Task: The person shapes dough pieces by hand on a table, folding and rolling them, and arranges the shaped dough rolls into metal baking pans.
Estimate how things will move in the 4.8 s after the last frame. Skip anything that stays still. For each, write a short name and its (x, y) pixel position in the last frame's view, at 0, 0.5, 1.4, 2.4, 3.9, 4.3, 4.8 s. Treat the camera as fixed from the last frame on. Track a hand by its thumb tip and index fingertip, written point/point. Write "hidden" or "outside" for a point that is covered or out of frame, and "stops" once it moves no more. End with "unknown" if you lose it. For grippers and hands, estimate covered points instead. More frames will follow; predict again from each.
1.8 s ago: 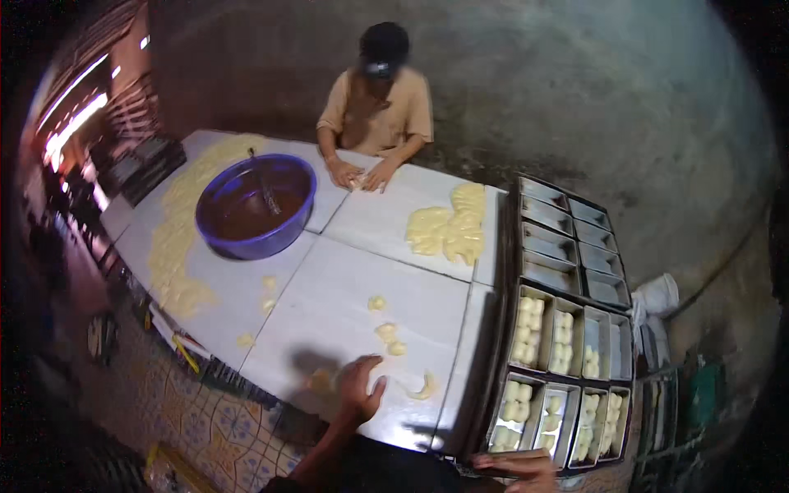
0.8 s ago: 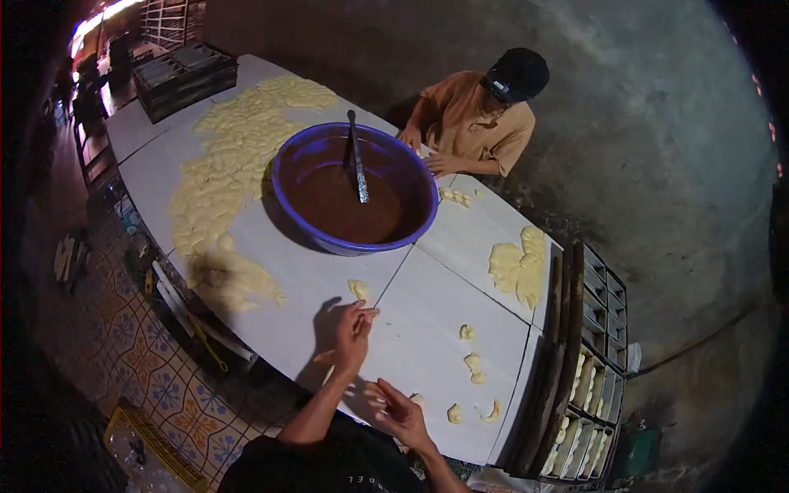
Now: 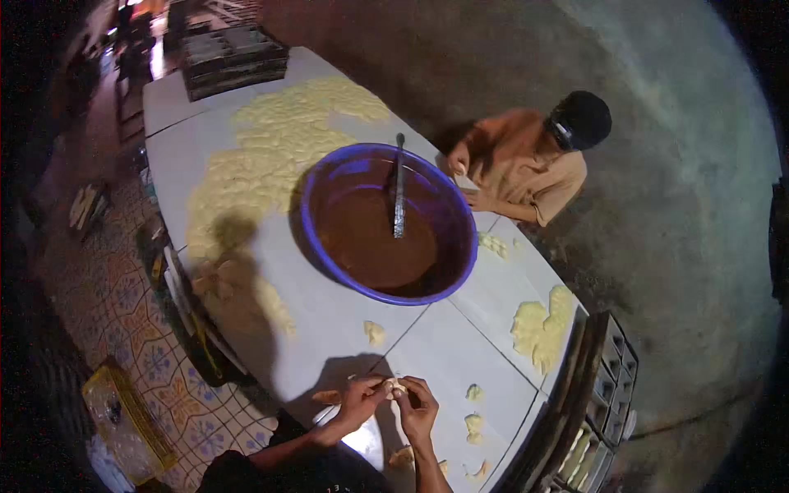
small pale dough piece: (394, 388) (437, 380) (422, 373) (395, 421) hidden hidden hidden
small pale dough piece: (327, 397) (327, 397) (327, 397) (327, 397) (437, 305) (422, 341) (403, 382)
left hand: (391, 384)/(394, 379) (379, 335)/(441, 364) (429, 349)/(431, 353) (400, 429)/(413, 401) (428, 282)/(431, 287) (439, 273)/(412, 290) (403, 389)/(414, 369)
right hand: (396, 387)/(398, 379) (432, 404)/(422, 361) (429, 380)/(425, 374) (391, 427)/(391, 409) (439, 402)/(428, 351) (429, 382)/(429, 356) (408, 393)/(415, 380)

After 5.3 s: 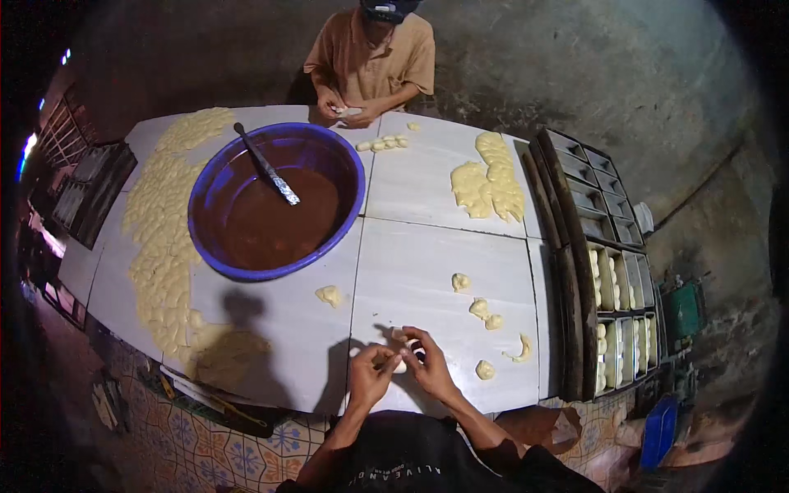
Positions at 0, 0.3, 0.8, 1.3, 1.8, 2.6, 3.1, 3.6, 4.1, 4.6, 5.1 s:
small pale dough piece: (399, 365) (404, 330) stops
small pale dough piece: (485, 370) (485, 370) (453, 366) (413, 359) (398, 323) (385, 306) (413, 351) (413, 373) (421, 344) hidden hidden
small pale dough piece: (461, 282) (461, 282) (461, 282) (461, 282) (461, 282) (461, 282) (461, 282) (461, 282) (463, 282) (399, 331) (399, 295)
left hand: (399, 354)/(391, 346) (379, 356)/(367, 335) (363, 345)/(363, 340) (406, 352)/(411, 348) (317, 300)/(387, 300) (351, 272)/(393, 287) (411, 352)/(412, 344) (400, 369)/(398, 338) (351, 339)/(347, 335) (395, 332)/(395, 324) (321, 290)/(391, 280)
right hand: (401, 348)/(399, 334) (407, 337)/(397, 319) (459, 349)/(464, 329) (415, 362)/(412, 347) (400, 360)/(399, 299) (404, 316)/(397, 314) (417, 343)/(411, 336) (417, 367)/(409, 343) (465, 291)/(471, 277) (405, 326)/(399, 314) (419, 339)/(400, 285)

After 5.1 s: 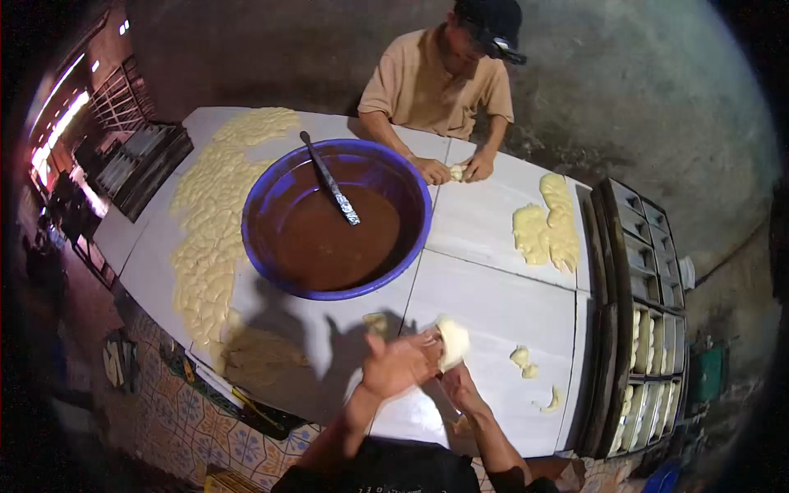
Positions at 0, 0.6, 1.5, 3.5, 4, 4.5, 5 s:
small pale dough piece: (448, 362) (448, 362) (448, 362) (593, 411) (657, 323) hidden hidden
small pale dough piece: (444, 374) (444, 374) (444, 374) (589, 420) hidden hidden hidden
small pale dough piece: (451, 343) (392, 268) (446, 394) (579, 435) hidden hidden hidden
left hand: (375, 326)/(445, 323) (397, 250)/(382, 270) (443, 387)/(445, 387) (457, 424)/(461, 399) (577, 379)/(579, 359) (616, 391)/(620, 367) (626, 385)/(623, 366)
right hand: (462, 386)/(450, 327) (457, 352)/(442, 330) (451, 390)/(447, 381) (600, 414)/(600, 396) (656, 321)/(668, 311) (669, 334)/(664, 328) (651, 347)/(651, 333)

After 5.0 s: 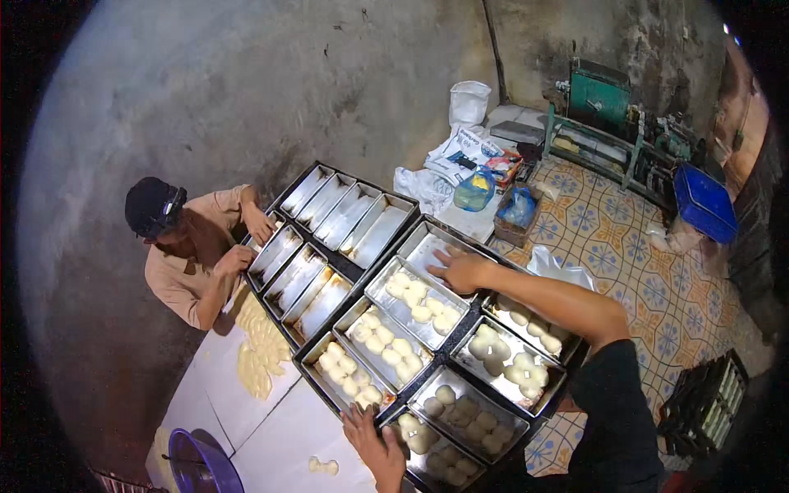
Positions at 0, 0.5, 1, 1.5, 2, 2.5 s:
left hand: (388, 423)/(370, 406) (383, 427)/(360, 410) outside outside outside outside
right hand: (441, 281)/(427, 267) (453, 284)/(446, 278) (348, 473)/(344, 445) outside outside outside

